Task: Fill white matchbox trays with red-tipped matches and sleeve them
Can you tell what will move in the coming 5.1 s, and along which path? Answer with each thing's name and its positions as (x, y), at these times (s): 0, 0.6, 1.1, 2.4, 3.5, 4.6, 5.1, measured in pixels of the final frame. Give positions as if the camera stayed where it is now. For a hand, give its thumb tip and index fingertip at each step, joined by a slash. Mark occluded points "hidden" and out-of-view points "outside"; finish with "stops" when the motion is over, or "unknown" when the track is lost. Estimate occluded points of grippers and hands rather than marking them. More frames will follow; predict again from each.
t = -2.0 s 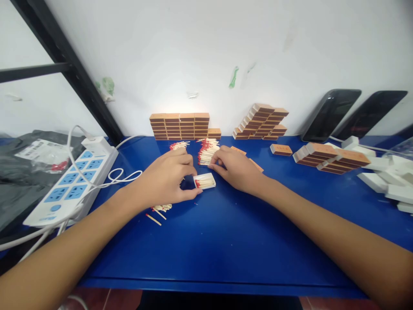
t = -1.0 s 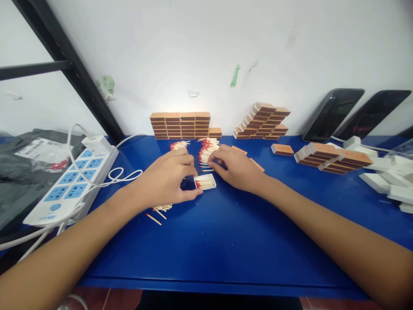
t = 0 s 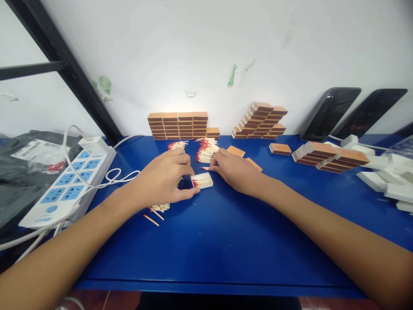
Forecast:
red-tipped match: (206, 169) (208, 170) (206, 171) (203, 183) hidden hidden hidden
red-tipped match: hidden hidden hidden hidden (202, 166) (201, 181) hidden
right hand: (211, 166)/(214, 169) (213, 170)/(216, 171) (212, 169)/(215, 172) (209, 182)/(207, 186) (210, 164)/(210, 167) (209, 179)/(210, 184) (209, 178)/(211, 179)

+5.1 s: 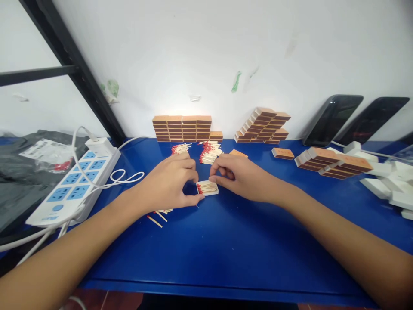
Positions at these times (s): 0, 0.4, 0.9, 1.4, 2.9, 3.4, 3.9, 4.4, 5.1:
red-tipped match: hidden hidden hidden (205, 166) (205, 173) (205, 179) (203, 184) hidden hidden
right hand: (212, 181)/(214, 183) (210, 167)/(208, 168) (211, 165)/(210, 165) (212, 165)/(210, 167) (212, 170)/(214, 172) (213, 174)/(215, 180) (212, 180)/(210, 185) (214, 165)/(211, 165) (213, 165)/(208, 164)

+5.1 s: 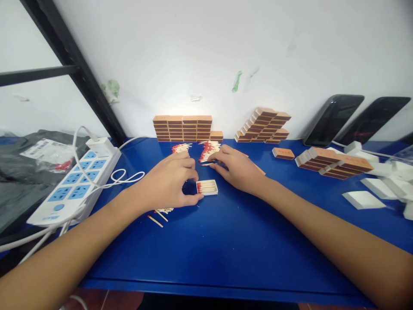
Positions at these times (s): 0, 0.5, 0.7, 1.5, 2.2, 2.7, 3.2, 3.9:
red-tipped match: (208, 164) (208, 166) (208, 168) (205, 184) (204, 185) (205, 185) hidden hidden
right hand: (214, 164)/(208, 164) (214, 164)/(214, 168) (216, 165)/(216, 169) (213, 182)/(215, 189) (212, 184)/(214, 190) (212, 185)/(214, 190) (211, 186)/(211, 188) (215, 169)/(212, 168)

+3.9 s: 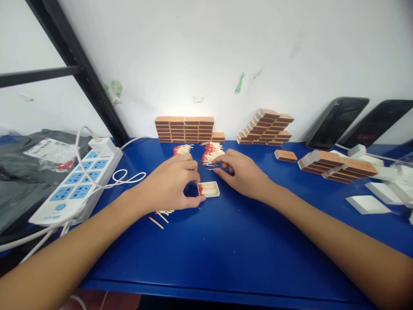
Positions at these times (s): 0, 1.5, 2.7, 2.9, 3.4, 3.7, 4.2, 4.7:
red-tipped match: (212, 170) (213, 173) (207, 184) (207, 185) hidden hidden hidden hidden
right hand: (217, 170)/(214, 169) (220, 170)/(222, 173) (215, 185)/(218, 189) (214, 185)/(217, 189) (214, 181)/(216, 182) (216, 181)/(220, 184) (219, 168)/(219, 168) (214, 167)/(214, 167)

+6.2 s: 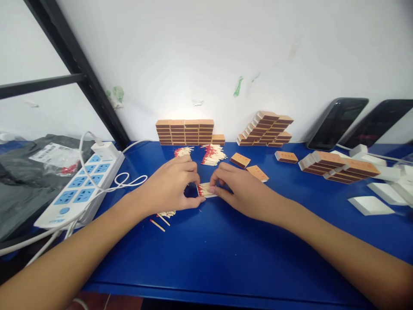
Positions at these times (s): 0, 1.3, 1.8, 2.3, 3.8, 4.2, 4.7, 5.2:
white matchbox tray: (207, 190) (210, 195) (210, 194) (211, 195) (207, 176) (205, 173) (203, 169) (204, 167)
orange matchbox sleeve: (240, 160) (240, 160) (240, 160) (240, 160) (225, 172) (224, 169) (222, 165) (221, 163)
left hand: (205, 198)/(197, 190) (208, 200)/(202, 192) (208, 200)/(200, 193) (207, 200)/(202, 192) (203, 184)/(198, 177) (199, 180)/(197, 174) (196, 176)/(196, 165) (203, 175)/(197, 164)
right hand: (212, 187)/(213, 189) (217, 191)/(217, 194) (219, 187)/(218, 192) (213, 189)/(217, 190) (228, 180)/(223, 167) (226, 177)/(223, 164) (225, 173)/(221, 158) (223, 175)/(220, 157)

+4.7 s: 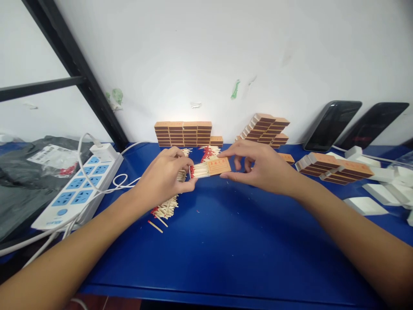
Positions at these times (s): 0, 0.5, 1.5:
orange matchbox sleeve: (219, 166) (218, 165) (208, 171)
left hand: (194, 178)/(194, 167) (201, 176)/(195, 165) (207, 183)/(200, 168)
right hand: (222, 174)/(218, 159) (220, 176)/(218, 158) (211, 182)/(209, 163)

